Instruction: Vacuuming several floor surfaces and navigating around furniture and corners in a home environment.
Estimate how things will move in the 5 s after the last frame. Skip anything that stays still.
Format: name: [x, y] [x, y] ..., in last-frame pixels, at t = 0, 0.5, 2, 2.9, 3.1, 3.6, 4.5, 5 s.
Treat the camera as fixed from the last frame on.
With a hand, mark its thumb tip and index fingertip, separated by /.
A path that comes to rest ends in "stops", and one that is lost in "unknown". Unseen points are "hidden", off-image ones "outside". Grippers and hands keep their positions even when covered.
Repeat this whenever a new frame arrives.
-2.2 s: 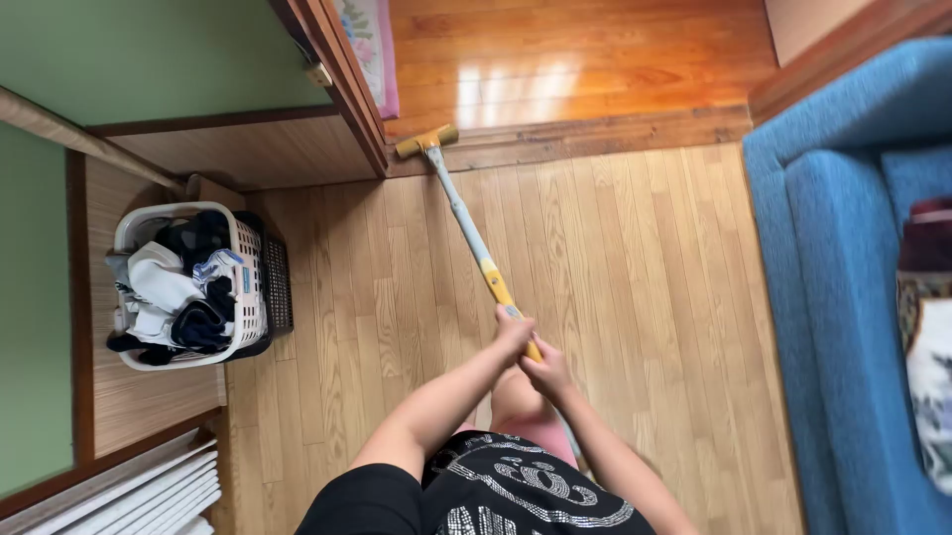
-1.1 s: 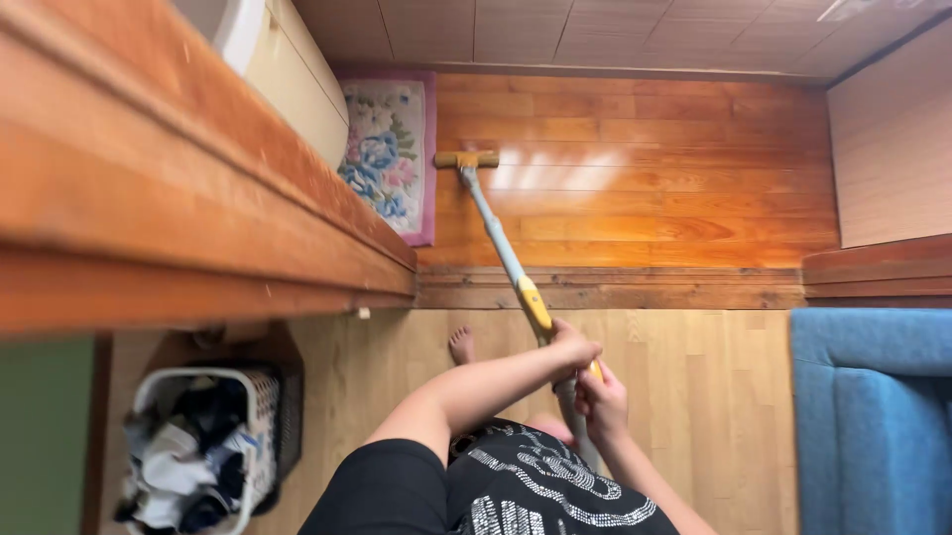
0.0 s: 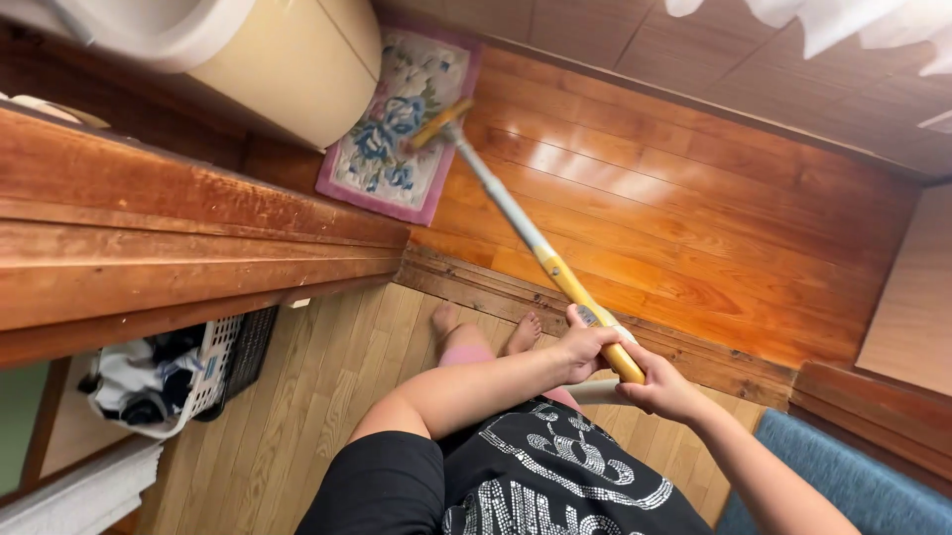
yellow and grey vacuum cleaner: [535, 245] [434, 227] [472, 108] [444, 134] [455, 150] [514, 196] [593, 181] [590, 195]
left hand: [620, 332]/[591, 309] [511, 266]/[487, 262] [528, 174]/[507, 166] [501, 199]/[477, 192] [510, 212]/[480, 201] [591, 270]/[567, 263] [657, 284]/[646, 298] [594, 281]/[579, 264]
right hand: [623, 390]/[607, 341] [522, 302]/[502, 267] [519, 198]/[524, 165] [508, 219]/[497, 183] [522, 239]/[513, 202] [583, 299]/[586, 267] [624, 289]/[642, 271] [582, 286]/[581, 277]

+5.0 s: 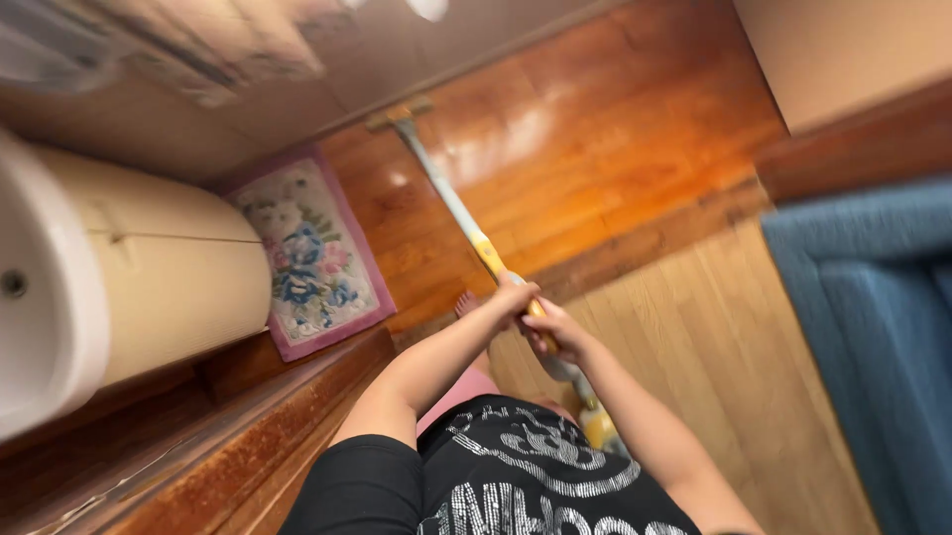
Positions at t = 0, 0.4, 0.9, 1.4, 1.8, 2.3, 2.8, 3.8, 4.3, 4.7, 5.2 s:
yellow and grey vacuum cleaner: [474, 235] [599, 391] outside outside outside outside outside [889, 437] [918, 426] [872, 362] [805, 115]
left hand: [536, 288]/[516, 281] [669, 459]/[641, 439] outside outside outside outside outside [674, 475]/[664, 434] [882, 504]/[940, 493] [887, 465]/[904, 464] [803, 178]/[807, 173]
right hand: [525, 319]/[520, 309] [672, 507]/[667, 496] outside outside outside outside outside [907, 504]/[899, 505] outside/[923, 515] [906, 503]/[897, 465] [800, 207]/[800, 180]

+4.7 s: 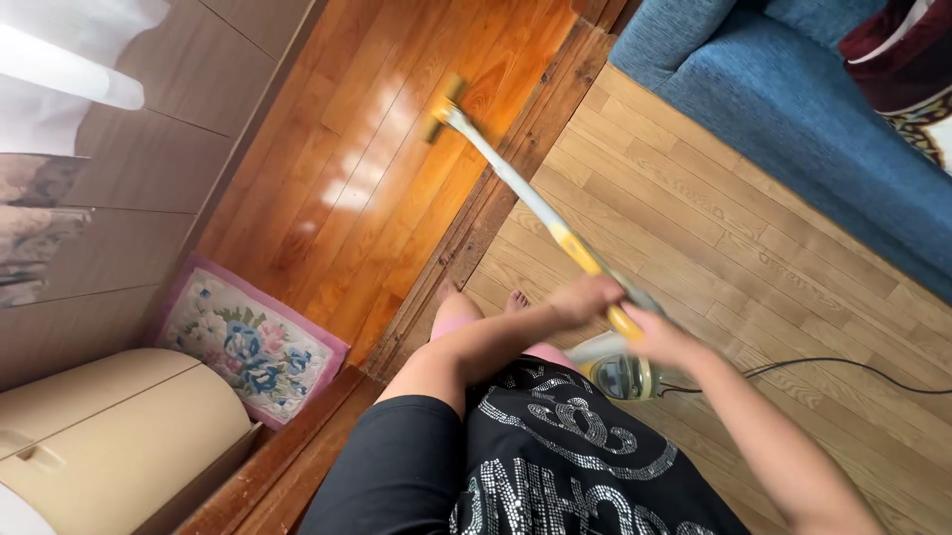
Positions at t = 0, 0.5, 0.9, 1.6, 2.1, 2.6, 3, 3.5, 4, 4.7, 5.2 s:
yellow and grey vacuum cleaner: [552, 223] [350, 35] outside [452, 151] [542, 202] outside outside outside outside outside outside
left hand: [610, 311]/[623, 302] [389, 94]/[394, 85] [354, 58]/[363, 33] [527, 211]/[544, 197] [614, 282]/[617, 282] [498, 26]/[516, 12] outside outside outside outside outside
right hand: [623, 343]/[615, 307] [395, 127]/[401, 93] [355, 49]/[354, 30] [539, 226]/[537, 203] [619, 298]/[620, 302] [491, 13]/outside outside outside outside outside outside

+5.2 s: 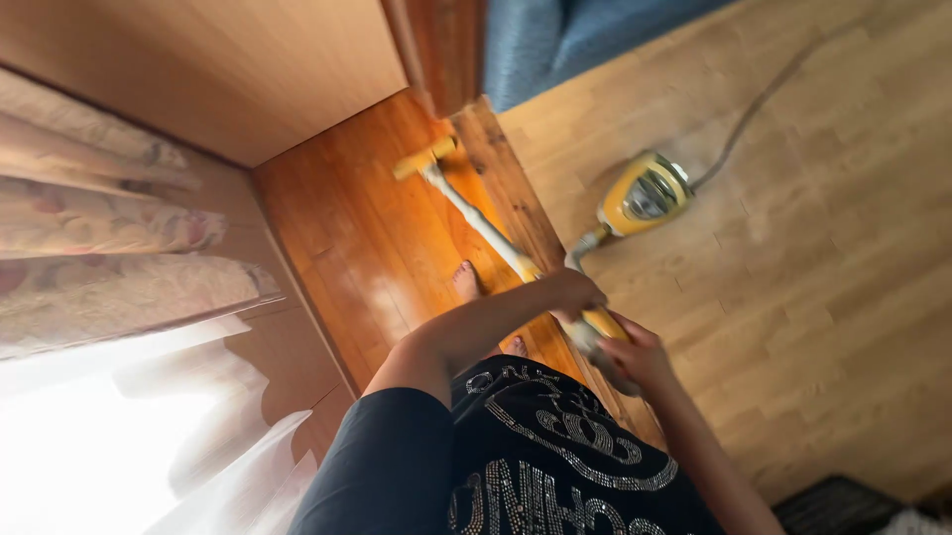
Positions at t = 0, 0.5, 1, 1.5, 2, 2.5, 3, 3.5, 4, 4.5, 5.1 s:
yellow and grey vacuum cleaner: [518, 262] [590, 287] [524, 86] outside outside outside [605, 161] [598, 275] [272, 240] outside outside
light wooden door with metal knob: [238, 67] [238, 67] [238, 67] outside outside outside outside [41, 228] [43, 282] stops
left hand: [574, 316]/[594, 310] [614, 349]/[626, 347] outside outside outside outside [331, 71]/[301, 48] [319, 280]/[272, 296] [280, 285]/[281, 301] [237, 26]/[256, 46] outside
right hand: [602, 342]/[601, 313] [623, 384]/[628, 373] [549, 137]/[559, 100] outside outside outside [654, 209]/[640, 204] [709, 348]/[674, 317] [389, 277]/[377, 263] outside outside

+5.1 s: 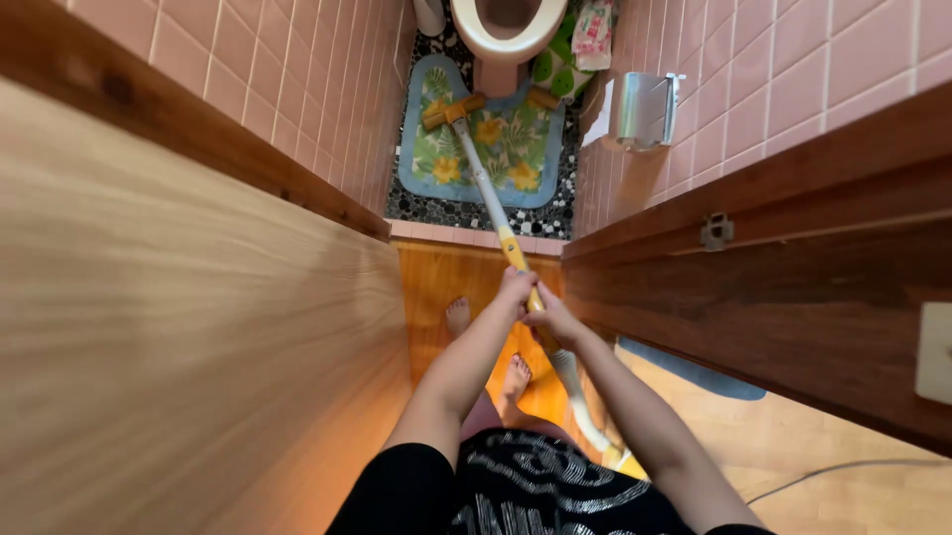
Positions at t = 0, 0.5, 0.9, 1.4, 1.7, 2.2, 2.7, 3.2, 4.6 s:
yellow and grey vacuum cleaner: [506, 238] [451, 183] [450, 184] [466, 264] [499, 351] [598, 479] [626, 496] [629, 453] [625, 282]
left hand: [537, 278]/[530, 271] [497, 239]/[483, 238] [503, 244]/[494, 251] [503, 319]/[503, 320] [530, 396]/[537, 397] [650, 530]/[646, 534] [655, 532]/outside [664, 529]/[650, 534] [636, 323]/[627, 329]
right hand: [523, 321]/[520, 285] [477, 267]/[484, 234] [474, 273]/[486, 234] [494, 381]/[499, 320] [546, 480]/[534, 412] outside outside outside [626, 364]/[636, 332]

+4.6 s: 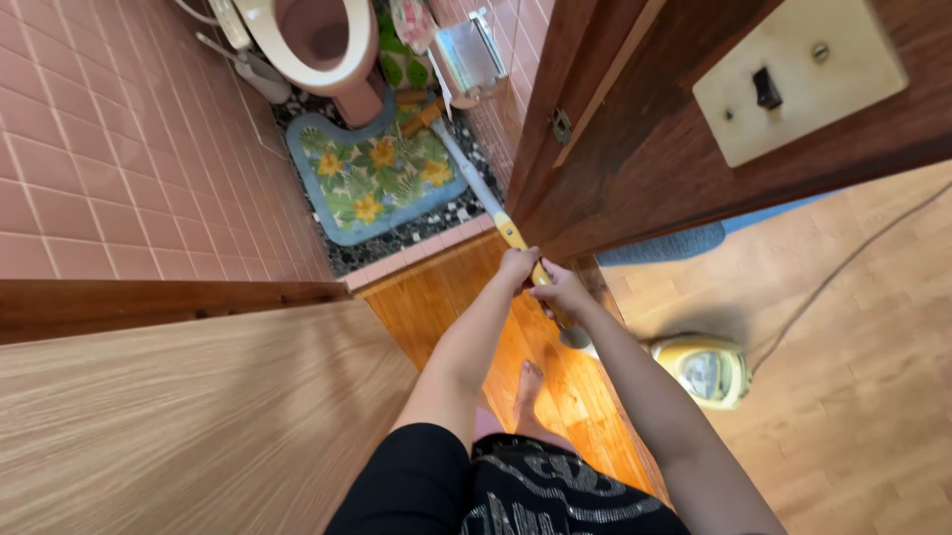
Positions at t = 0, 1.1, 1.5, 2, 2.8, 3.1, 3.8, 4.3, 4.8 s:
yellow and grey vacuum cleaner: [501, 218] [555, 423] outside outside outside outside outside outside outside
left hand: [538, 247]/[537, 257] [612, 457]/[600, 458] outside outside outside outside outside outside outside
right hand: [529, 290]/[530, 257] outside/[618, 485] outside outside outside outside outside outside outside

